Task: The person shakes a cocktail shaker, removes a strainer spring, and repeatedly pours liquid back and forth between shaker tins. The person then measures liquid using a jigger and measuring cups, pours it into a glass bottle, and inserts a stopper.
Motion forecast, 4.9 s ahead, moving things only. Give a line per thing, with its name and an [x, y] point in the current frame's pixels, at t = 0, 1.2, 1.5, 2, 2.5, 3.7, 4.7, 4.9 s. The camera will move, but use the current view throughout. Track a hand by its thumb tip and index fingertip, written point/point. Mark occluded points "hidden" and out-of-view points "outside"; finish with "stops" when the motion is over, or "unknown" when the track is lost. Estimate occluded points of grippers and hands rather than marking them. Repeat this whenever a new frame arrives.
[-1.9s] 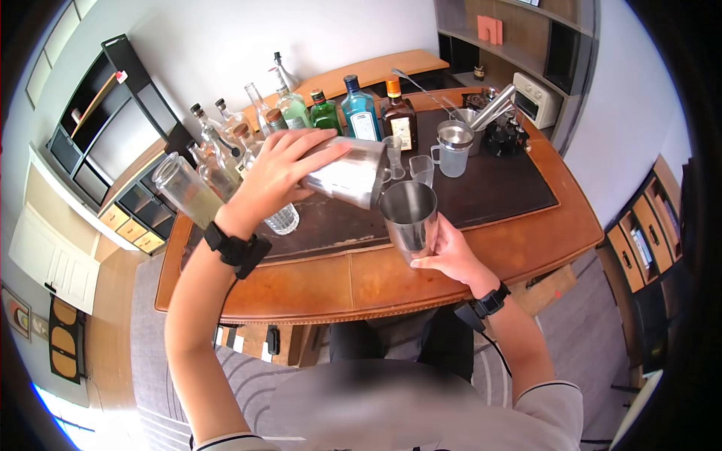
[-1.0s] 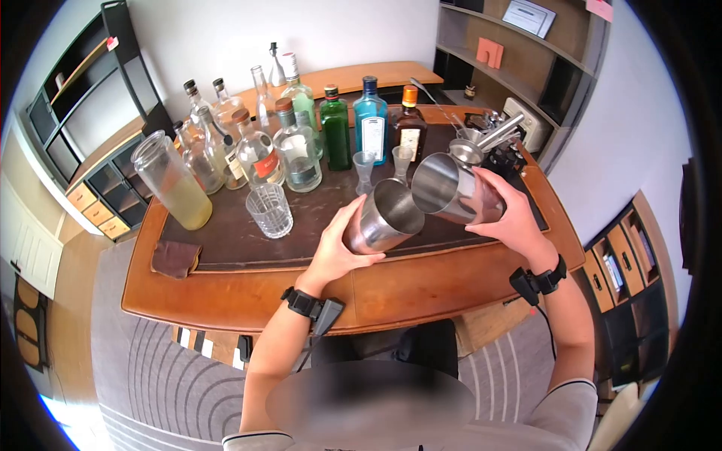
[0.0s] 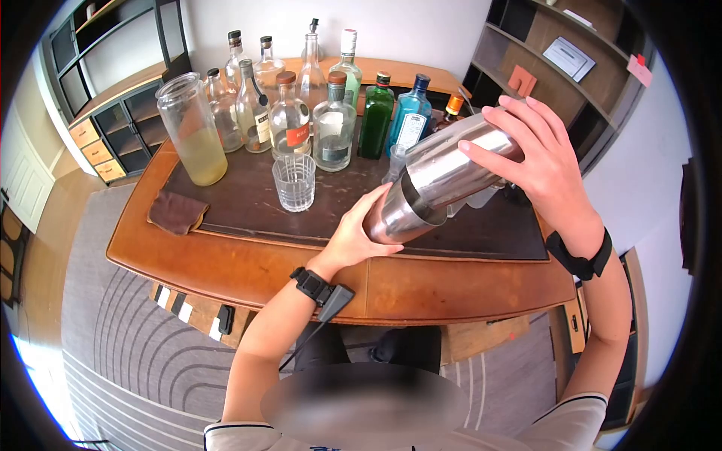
stainless steel shaker tin: [402, 212] hidden hidden hidden [392, 199] [401, 199] [504, 198] [513, 196]
stainless steel shaker tin: [460, 161] [453, 185] [463, 172] [467, 168] [492, 184] [434, 243] [440, 253] [442, 254]
right hand: [510, 155]/[469, 141] [492, 186]/[463, 177] [500, 176]/[472, 163] [503, 170]/[478, 160] [508, 213]/[514, 182] [427, 282]/[444, 232] [432, 285]/[451, 234] [433, 288]/[451, 235]

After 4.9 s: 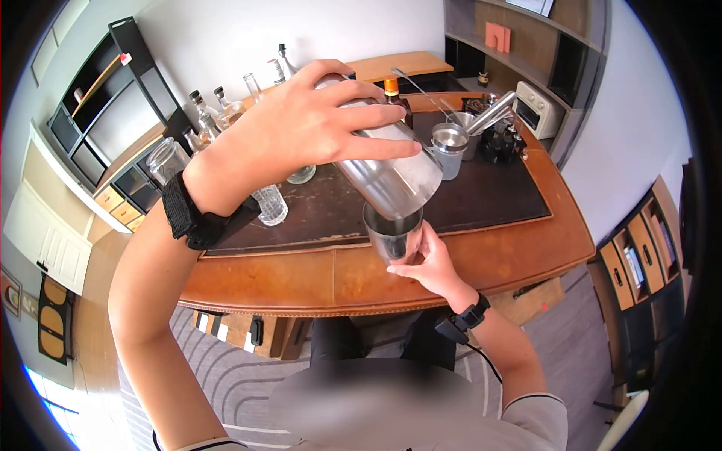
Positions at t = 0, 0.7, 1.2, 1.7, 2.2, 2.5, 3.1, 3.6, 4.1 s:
stainless steel shaker tin: [380, 161] [382, 167] [355, 164] [363, 182] [370, 185] [351, 167] [345, 164] [335, 159] [341, 168]
left hand: [347, 128]/[413, 142] [333, 153]/[405, 142] [310, 153]/[380, 141] [312, 177]/[385, 152] [319, 180]/[389, 155] [302, 155]/[372, 138] [298, 166]/[367, 136] [292, 171]/[357, 132] [294, 163]/[363, 139]

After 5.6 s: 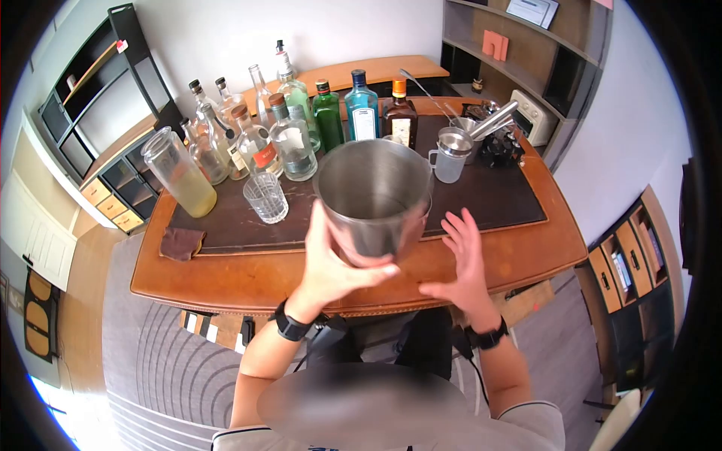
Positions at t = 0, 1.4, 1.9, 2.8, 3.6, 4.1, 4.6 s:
stainless steel shaker tin: [372, 203] [515, 165] [487, 173] stops
stainless steel shaker tin: hidden [405, 217] [405, 218] [368, 279] [326, 183] [374, 156] [368, 156]
translucent plastic measuring cup with handle: [449, 165] [449, 165] [450, 163] [326, 200] [287, 200] [297, 196] [306, 194]
small steel funnel strainer: [455, 142] [455, 142] [455, 143] [322, 176] [286, 178] [299, 178] [308, 178]
left hand: [397, 271]/[351, 188] [410, 257]/[389, 201] [407, 257]/[387, 201] [359, 323]/[354, 246] [336, 233]/[309, 172] [330, 197]/[281, 159] [331, 200]/[294, 166]
right hand: [413, 290]/[459, 210] [501, 199]/[528, 190] [440, 162]/[470, 144] [322, 206]/[336, 162] [345, 248]/[363, 181] [368, 202]/[392, 152] [381, 191]/[383, 138]

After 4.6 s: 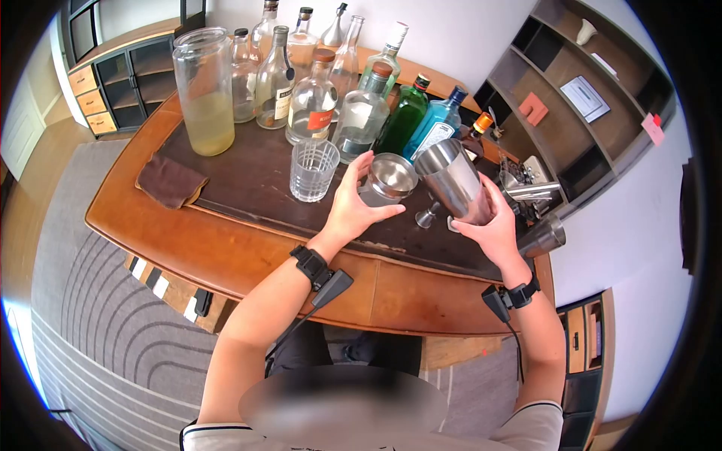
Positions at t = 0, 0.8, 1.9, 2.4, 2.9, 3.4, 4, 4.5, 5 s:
stainless steel shaker tin: [455, 183] [450, 176] [458, 142] [441, 136] [421, 147] stops
right hand: [455, 223]/[475, 173] [465, 212]/[471, 159] [493, 171]/[473, 120] [489, 138]/[447, 115] [462, 144]/[423, 130] [457, 144]/[420, 130] [453, 149]/[415, 139] [453, 150]/[415, 140] [445, 159]/[409, 154]

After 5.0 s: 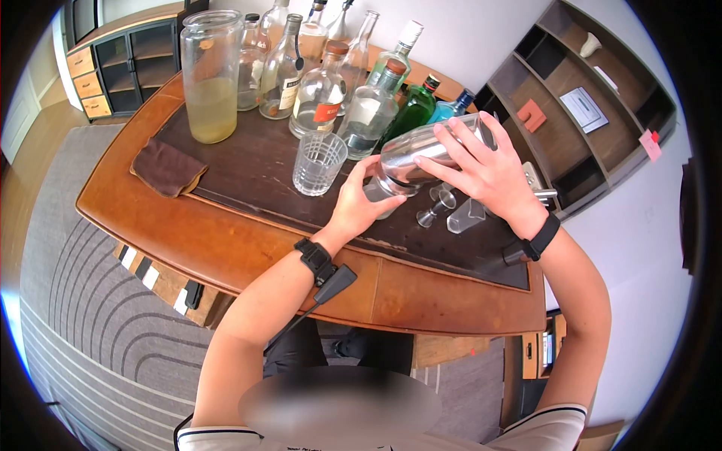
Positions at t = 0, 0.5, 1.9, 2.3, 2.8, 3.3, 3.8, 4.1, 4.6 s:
stainless steel shaker tin: [432, 152] [436, 152] [513, 237] stops
small steel funnel strainer: [396, 184] [397, 183] [397, 172] [395, 172] [397, 175] [411, 173] [426, 169] [428, 167] [424, 175]
left hand: [403, 199]/[378, 156] [402, 199]/[380, 156] [397, 207]/[373, 158] [393, 209]/[370, 163] [392, 210]/[373, 163] [395, 214]/[378, 165] [397, 217]/[381, 167] [397, 218]/[383, 168] [399, 218]/[388, 171]
right hand: [456, 161]/[423, 154] [465, 159]/[433, 150] [490, 248]/[509, 236] [488, 248]/[507, 243] [408, 222]/[454, 185] [403, 176]/[438, 162] [426, 171]/[447, 163] [427, 171]/[449, 160] [420, 178]/[446, 166]

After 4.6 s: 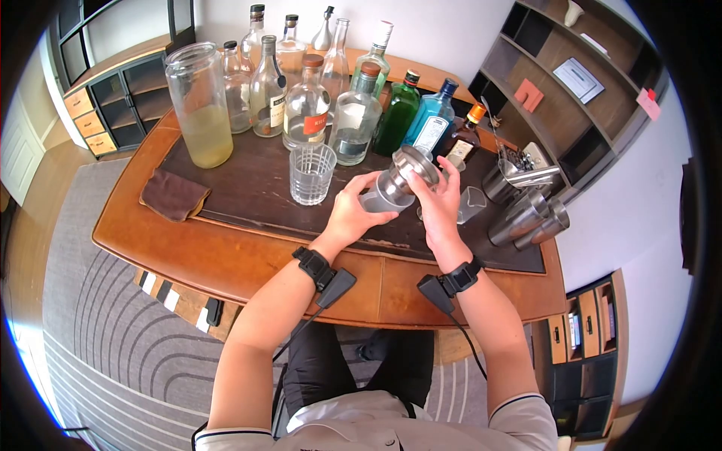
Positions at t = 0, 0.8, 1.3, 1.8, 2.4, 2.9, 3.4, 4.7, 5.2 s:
small steel funnel strainer: [413, 170] [416, 176] [423, 179] [459, 177] [551, 196] [548, 191] stops
right hand: [407, 173]/[435, 158] [403, 190]/[440, 159] [411, 194]/[447, 161] [449, 189]/[483, 164] [564, 205]/[558, 180] [543, 206]/[532, 183] [540, 205]/[529, 187] [526, 191]/[561, 171] [547, 168]/[582, 150]

